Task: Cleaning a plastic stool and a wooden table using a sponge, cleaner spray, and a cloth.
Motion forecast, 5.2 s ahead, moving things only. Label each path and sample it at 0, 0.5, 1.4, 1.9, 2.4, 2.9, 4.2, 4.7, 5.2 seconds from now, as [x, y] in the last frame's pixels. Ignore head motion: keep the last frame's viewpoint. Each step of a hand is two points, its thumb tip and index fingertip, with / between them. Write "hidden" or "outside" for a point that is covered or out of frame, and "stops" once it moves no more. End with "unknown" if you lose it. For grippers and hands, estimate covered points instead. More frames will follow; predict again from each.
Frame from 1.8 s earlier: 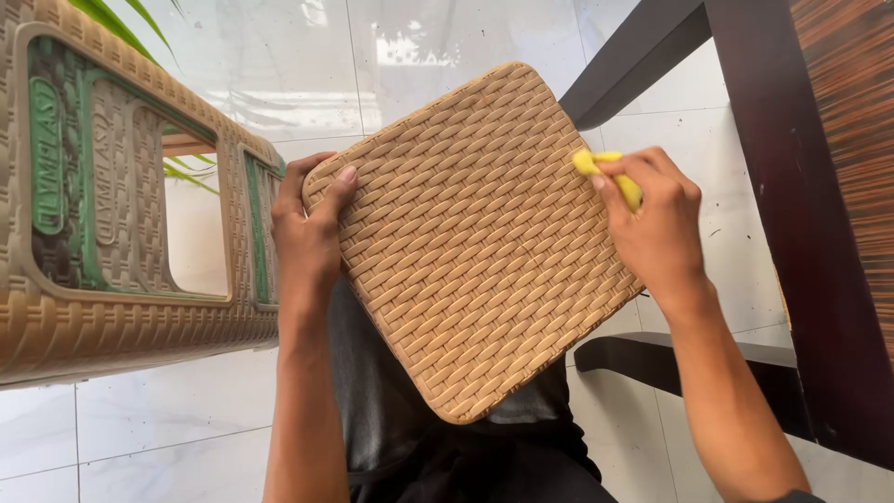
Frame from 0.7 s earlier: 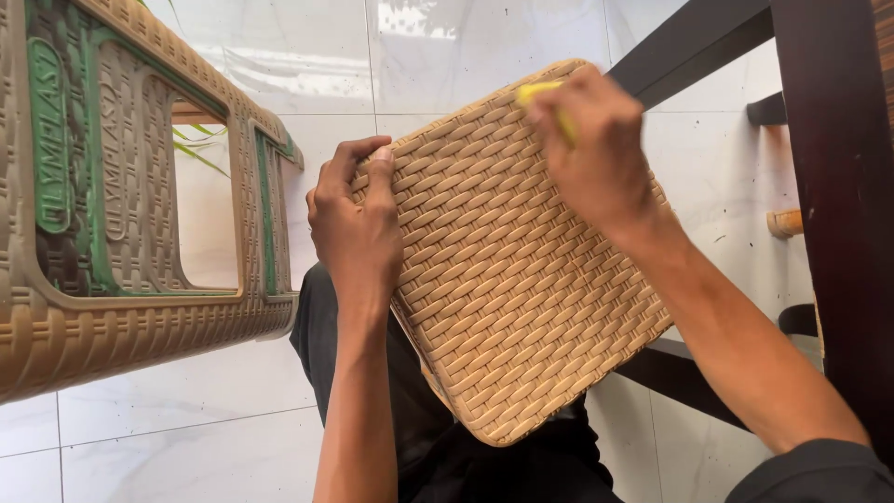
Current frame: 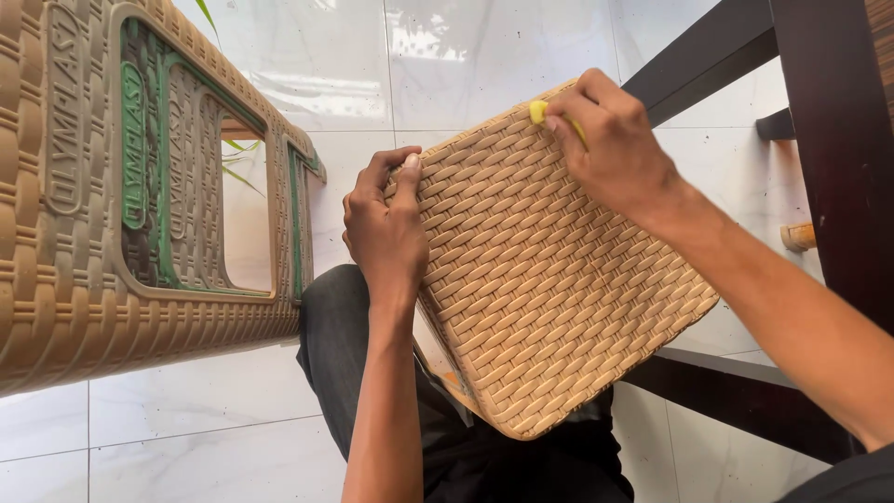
tan woven plastic stool: [548, 258] [551, 255] [529, 270] [539, 269] [543, 272] [545, 273] [543, 266] [540, 269] [540, 274]
yellow sponge: [548, 115] [547, 117] [551, 132] [505, 172] [467, 196] [470, 197] [565, 243] [608, 238] [638, 259]
left hand: [408, 166]/[417, 158] [408, 166]/[417, 158] [401, 174]/[408, 168] [414, 177]/[411, 174] stops
right hand: [546, 119]/[547, 113] [549, 116]/[550, 114] [538, 150]/[537, 147] [502, 186]/[505, 183] [473, 200]/[473, 193] [489, 215]/[481, 193] [563, 261]/[563, 249] [606, 255]/[607, 244] [627, 269]/[627, 258]

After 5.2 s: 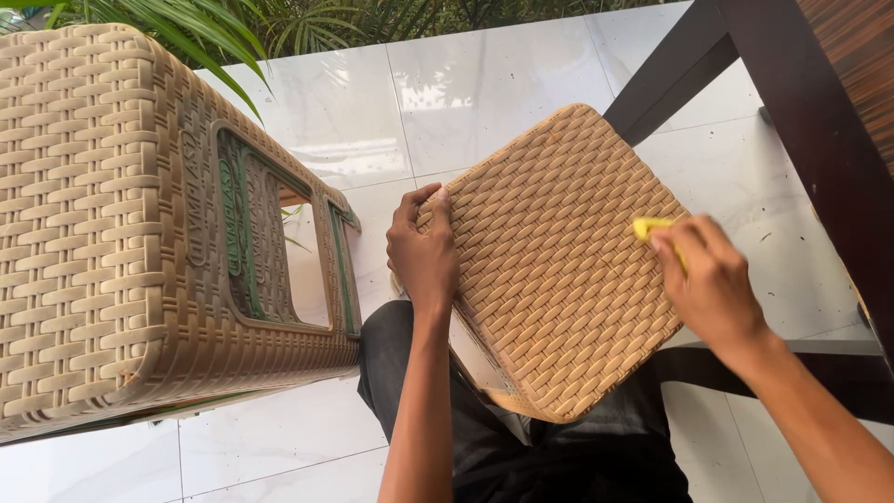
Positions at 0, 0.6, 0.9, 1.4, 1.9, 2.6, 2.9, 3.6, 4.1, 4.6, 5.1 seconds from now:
tan woven plastic stool: [564, 258] [567, 255] [568, 257] [567, 254] [568, 251] [565, 261] [566, 263] [574, 260] [574, 261] [577, 252] [580, 248]
yellow sponge: [654, 231] [622, 269] [603, 256] [598, 254] [599, 251] [603, 269] [601, 272] [609, 284] [634, 312] [681, 278] [751, 249]
left hand: [441, 195]/[438, 191] [466, 201]/[434, 191] [469, 202]/[435, 192] [469, 198]/[436, 189] [466, 197]/[434, 186] [465, 205]/[435, 197] [465, 208]/[434, 199] [454, 200]/[437, 195] [425, 197]/[435, 194] [427, 193]/[438, 188] [431, 194]/[443, 189]
right hand: [645, 242]/[643, 231] [618, 290]/[617, 278] [598, 266]/[595, 253] [596, 262]/[593, 251] [598, 256]/[596, 247] [606, 280]/[603, 265] [605, 284]/[603, 269] [610, 303]/[605, 285] [627, 346]/[617, 326] [688, 293]/[682, 275] [740, 259]/[745, 248]

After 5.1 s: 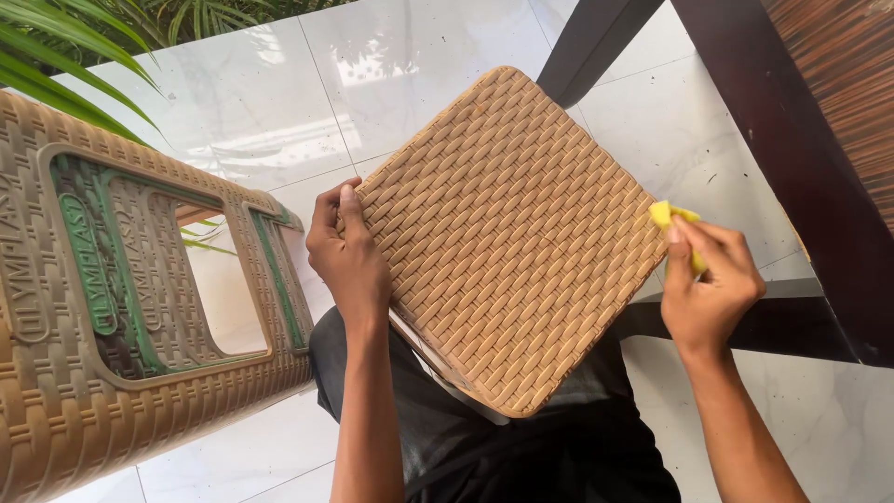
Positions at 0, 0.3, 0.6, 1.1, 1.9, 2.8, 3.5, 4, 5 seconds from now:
tan woven plastic stool: [508, 238] [505, 243] [510, 249] [449, 109] [460, 185] [474, 204] [464, 216] [467, 211] [463, 206]
yellow sponge: [676, 226] [610, 320] [637, 307] [568, 58] [556, 86] [586, 268] [609, 220] [553, 312] [569, 270]
left hand: [343, 191]/[360, 184] [335, 190]/[351, 183] [337, 191]/[358, 185] [311, 159]/[297, 141] [453, 330]/[402, 321] [407, 163]/[335, 137] [413, 169]/[336, 140] [389, 165]/[336, 141] [386, 159]/[328, 135]
right hand: [666, 237]/[670, 226] [623, 316]/[621, 303] [658, 303]/[665, 277] [587, 48]/[569, 47] [581, 75]/[565, 60] [593, 268]/[589, 255] [607, 221]/[606, 214] [559, 323]/[563, 316] [577, 275]/[570, 268]

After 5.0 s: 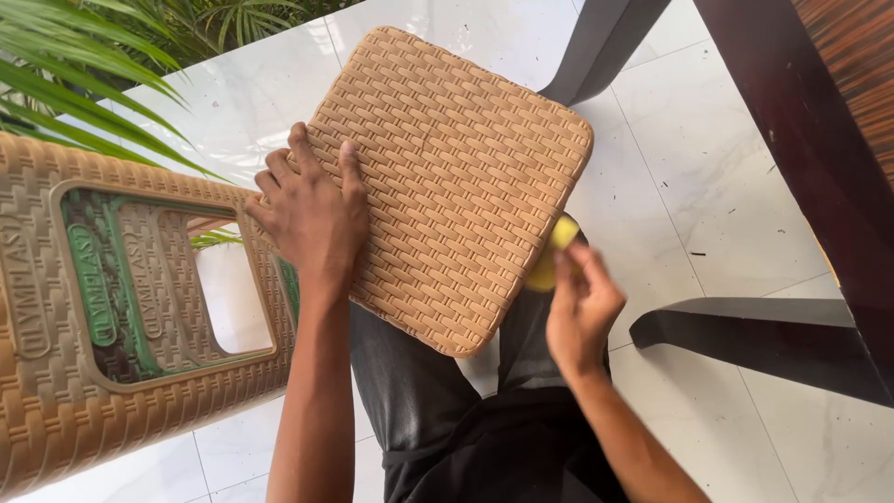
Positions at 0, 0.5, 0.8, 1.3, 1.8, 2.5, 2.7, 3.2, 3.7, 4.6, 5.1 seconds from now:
tan woven plastic stool: [433, 189] [442, 191] [433, 203] [432, 196] [422, 178] [410, 177] [412, 176] [418, 180] [400, 213] stops
yellow sponge: [553, 249] [519, 308] [490, 350] [498, 328] [530, 265] [554, 198] [575, 111] [577, 104] [543, 95] [565, 189] [565, 189]
left hand: [346, 148]/[293, 130] [345, 147]/[294, 127] [341, 155]/[290, 134] [342, 153]/[292, 134] [336, 147]/[283, 136] [381, 153]/[292, 133] [406, 173]/[284, 131] [403, 167]/[285, 116] [205, 130]/[251, 60] outside/[16, 40] unknown
right hand: [560, 254]/[557, 246] [529, 309]/[526, 300] [506, 356]/[503, 341] [502, 344]/[501, 328] [516, 273]/[518, 261] [540, 198]/[541, 186] [569, 119]/[572, 115] [580, 120]/[577, 97] [572, 122]/[567, 100] [559, 19]/outside [555, 169]/[524, 87]

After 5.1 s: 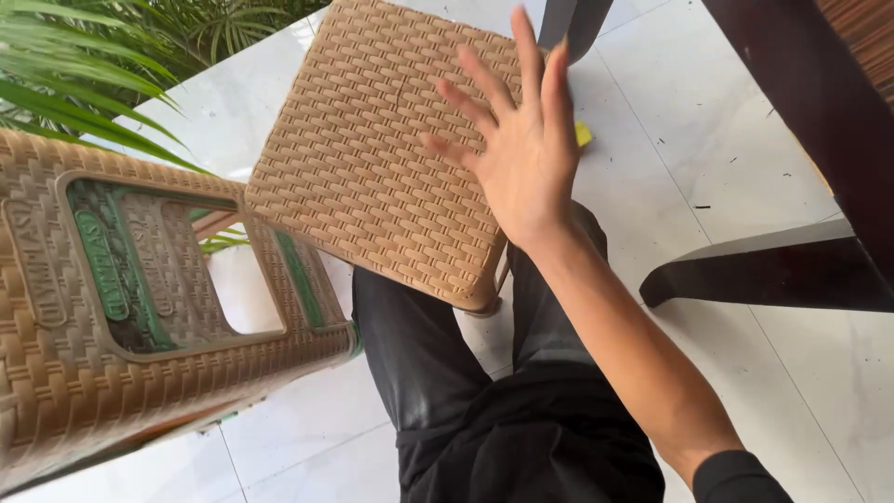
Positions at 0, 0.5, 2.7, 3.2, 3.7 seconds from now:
right hand: [572, 82]/[523, 15] [454, 163]/[488, 108] unknown

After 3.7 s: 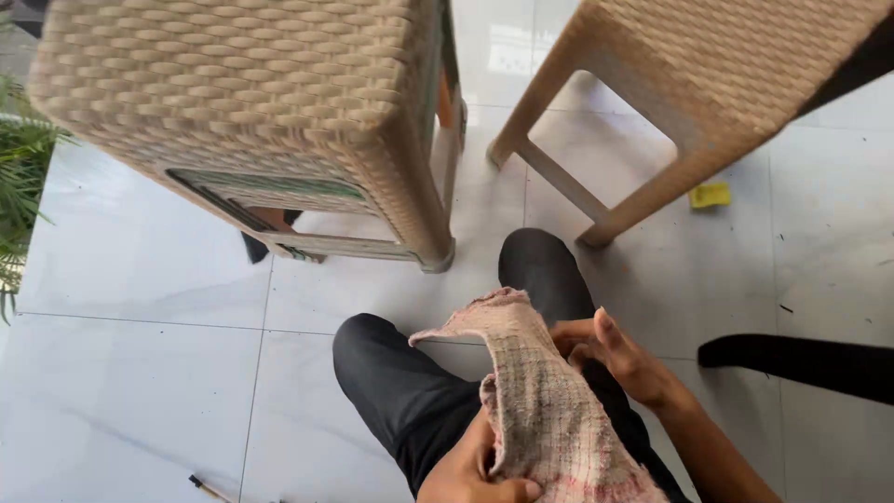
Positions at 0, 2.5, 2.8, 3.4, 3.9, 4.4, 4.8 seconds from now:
tan woven plastic stool: [726, 56] [726, 56] [726, 56] [726, 56] [726, 56] [706, 87] [689, 90]
pinkish-brown cloth: hidden [650, 247] [622, 266] [612, 179] [784, 210] [826, 131] [710, 8]
clear cleaner spray bottle: hidden outside [867, 282] hidden hidden hidden hidden
right hand: [598, 320]/[556, 343] outside [880, 189]/[862, 182] unknown

